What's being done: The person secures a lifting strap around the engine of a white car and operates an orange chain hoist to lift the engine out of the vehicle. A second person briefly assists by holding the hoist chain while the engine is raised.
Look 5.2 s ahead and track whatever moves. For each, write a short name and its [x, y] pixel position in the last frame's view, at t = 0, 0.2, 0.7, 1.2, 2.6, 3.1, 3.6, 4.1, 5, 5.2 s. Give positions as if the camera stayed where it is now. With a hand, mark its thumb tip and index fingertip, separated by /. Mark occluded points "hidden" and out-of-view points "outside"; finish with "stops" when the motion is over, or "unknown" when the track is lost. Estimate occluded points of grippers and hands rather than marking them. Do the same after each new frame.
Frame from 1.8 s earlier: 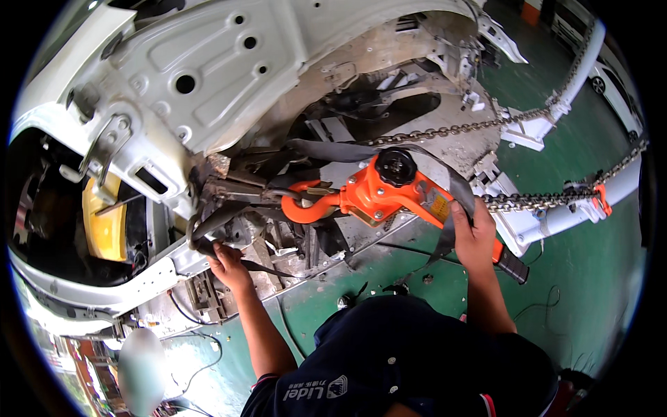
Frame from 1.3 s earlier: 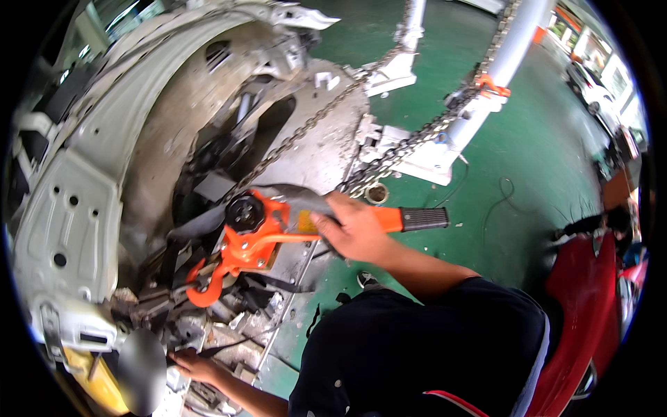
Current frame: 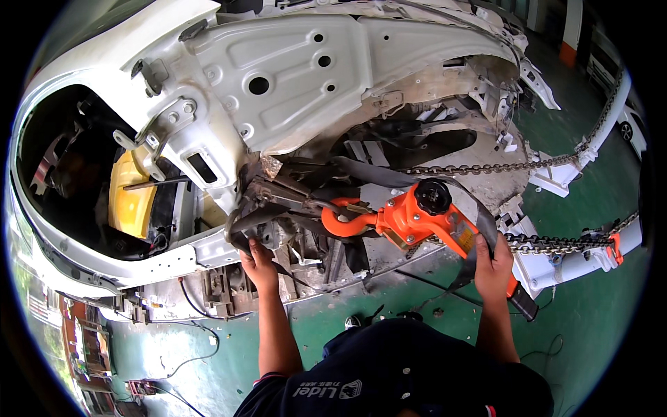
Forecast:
dark grey webbing strap: [464, 193] [465, 193] [467, 197] [469, 197] [475, 153] [447, 204] [436, 215] [422, 137] [364, 150] [364, 140]
left hand: [252, 240]/[260, 249] [252, 240]/[260, 249] [251, 241]/[259, 248] [249, 241]/[257, 249] [239, 270]/[225, 266] [438, 283]/[438, 266] [419, 213]/[438, 213] [371, 84]/[382, 79] [358, 122]/[366, 127] [359, 125]/[362, 132]
right hand: [482, 238]/[483, 239] [481, 239]/[483, 239] [481, 240]/[484, 241] [481, 239]/[484, 239] [456, 98]/[452, 91] [424, 103]/[420, 96] [429, 134]/[429, 155] [432, 165]/[422, 162] [369, 136]/[362, 134] [368, 157]/[363, 141]

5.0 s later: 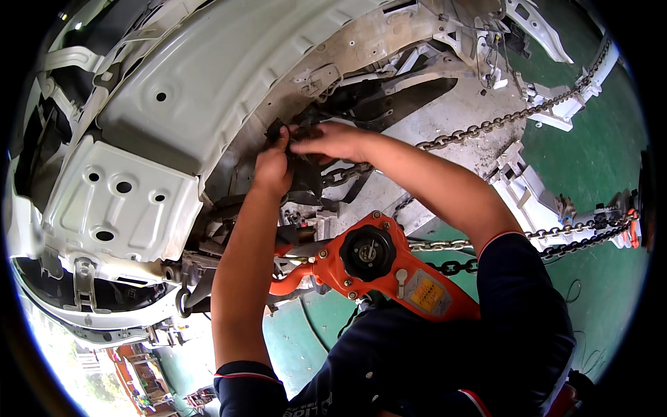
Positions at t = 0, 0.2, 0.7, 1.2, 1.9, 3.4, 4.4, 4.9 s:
dark grey webbing strap: [297, 162] [299, 144] [298, 147] [303, 148] [304, 151] [259, 374] [343, 408] [281, 338]
left hand: [282, 128]/[295, 129] [288, 127]/[297, 131] [310, 164]/[305, 163] [312, 177]/[312, 177] [315, 184]/[311, 175] outside [296, 370]/[332, 369] [262, 385]/[271, 384]
right hand: [293, 149]/[291, 140] [304, 169]/[297, 146] [305, 154]/[298, 151] [317, 170]/[317, 168] [318, 174]/[321, 172] [286, 296]/[297, 261] outside [370, 389]/[369, 387]

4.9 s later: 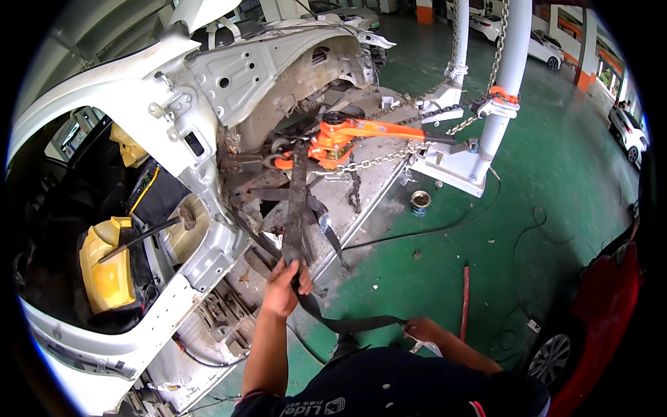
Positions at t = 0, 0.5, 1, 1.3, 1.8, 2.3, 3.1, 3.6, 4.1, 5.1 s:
dark grey webbing strap: [296, 255] [315, 199] [297, 138] [292, 174] [312, 184] [314, 188] [302, 192] [325, 220] [320, 235] [322, 248]
left hand: [294, 261]/[302, 264] [318, 276]/[324, 271] [282, 172]/[290, 173] [271, 161]/[276, 156] [292, 160]/[293, 154] [287, 165]/[289, 156] [287, 182]/[281, 175] [305, 207]/[307, 197] [313, 280]/[315, 269] [253, 239]/[245, 232]
right hand: [406, 332]/[404, 334] [305, 200]/[300, 194] [306, 142]/[301, 137] [303, 185]/[299, 185] [291, 182]/[288, 183] [297, 183]/[295, 184] [320, 216]/[324, 213] [363, 274]/[366, 277] [374, 290]/[373, 290] [335, 314]/[335, 309]

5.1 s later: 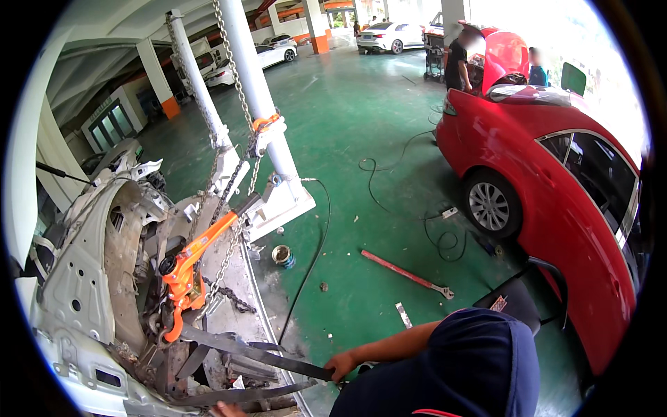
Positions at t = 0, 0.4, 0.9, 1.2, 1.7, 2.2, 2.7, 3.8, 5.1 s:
dark grey webbing strap: [266, 360] [259, 358] [258, 367] [246, 372] [230, 363] [231, 397] [227, 359] [274, 356] [223, 356]
left hand: [223, 407]/[213, 408] [301, 382]/[309, 377] [284, 382]/[286, 377] [260, 395]/[261, 383] [255, 393]/[253, 378] [240, 395]/[240, 389] [258, 388]/[258, 386] [222, 383]/[217, 364] [220, 370]/[233, 357]
right hand: [335, 380]/[330, 379] [312, 371]/[306, 362] [316, 399]/[305, 390] [304, 383]/[305, 384] [257, 368]/[236, 357] [223, 373]/[229, 361] [234, 324]/[224, 325] [349, 285]/[344, 280] [241, 357]/[239, 353]

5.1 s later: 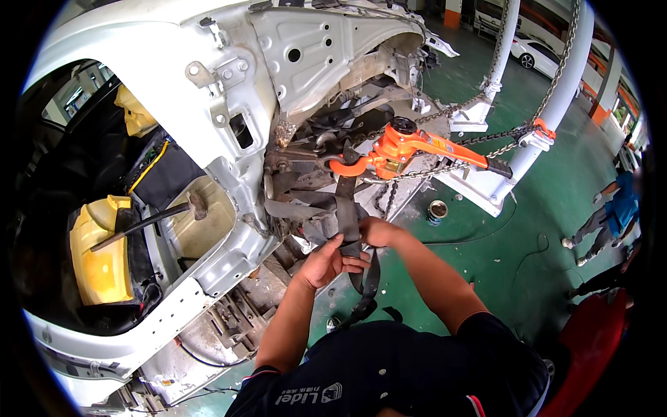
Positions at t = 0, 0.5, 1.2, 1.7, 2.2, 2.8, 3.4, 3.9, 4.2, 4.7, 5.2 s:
dark grey webbing strap: [348, 224] [321, 222] [342, 227] [343, 243] [339, 256] [337, 271] [348, 256] [341, 252] [337, 250] [338, 248] [329, 256]
left hand: [338, 233]/[358, 238] [331, 238]/[336, 234] [336, 253]/[331, 241] [322, 256]/[317, 251] [293, 205]/[288, 200] [265, 184]/[262, 185] [325, 253]/[332, 261] [323, 261]/[348, 277] [334, 253]/[355, 270] [338, 255]/[357, 261] [320, 249]/[331, 247]
right hand: [354, 240]/[355, 235] [333, 239]/[337, 232] [359, 259]/[359, 252] [376, 278]/[370, 266] [399, 314]/[410, 298] [442, 345]/[457, 337] [411, 316]/[415, 308] [381, 312]/[385, 302] [358, 317]/[361, 306] [340, 290]/[347, 293] [348, 300]/[355, 302]

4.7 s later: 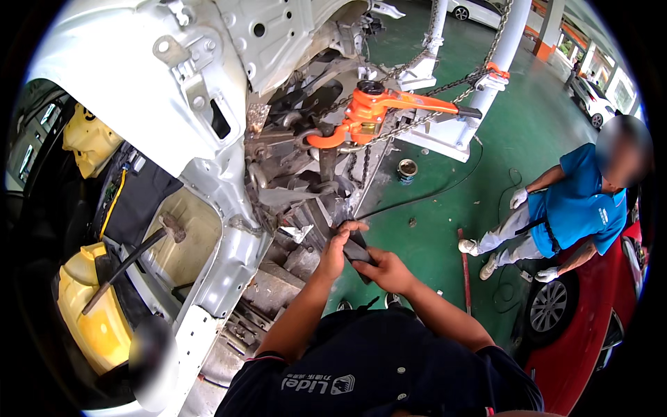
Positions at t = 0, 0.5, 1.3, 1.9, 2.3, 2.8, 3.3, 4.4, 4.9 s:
dark grey webbing strap: [339, 224] [333, 234] [325, 228] [320, 201] [308, 191] [305, 204] [328, 217] [322, 223] [320, 224]
left hand: [342, 231]/[361, 232] [321, 230]/[330, 226] [327, 218]/[340, 225] [334, 234]/[330, 221] [297, 215]/[307, 207] [294, 217]/[308, 215] [323, 232]/[326, 226] [318, 229]/[310, 220] [295, 195]/[288, 187]
right hand: [354, 266]/[362, 267] [369, 273]/[374, 273] [371, 261]/[374, 254] [327, 234]/[326, 223] [308, 219]/[320, 221] [320, 236]/[320, 230] [344, 238]/[338, 235] [345, 259]/[345, 260] [355, 268]/[371, 262]

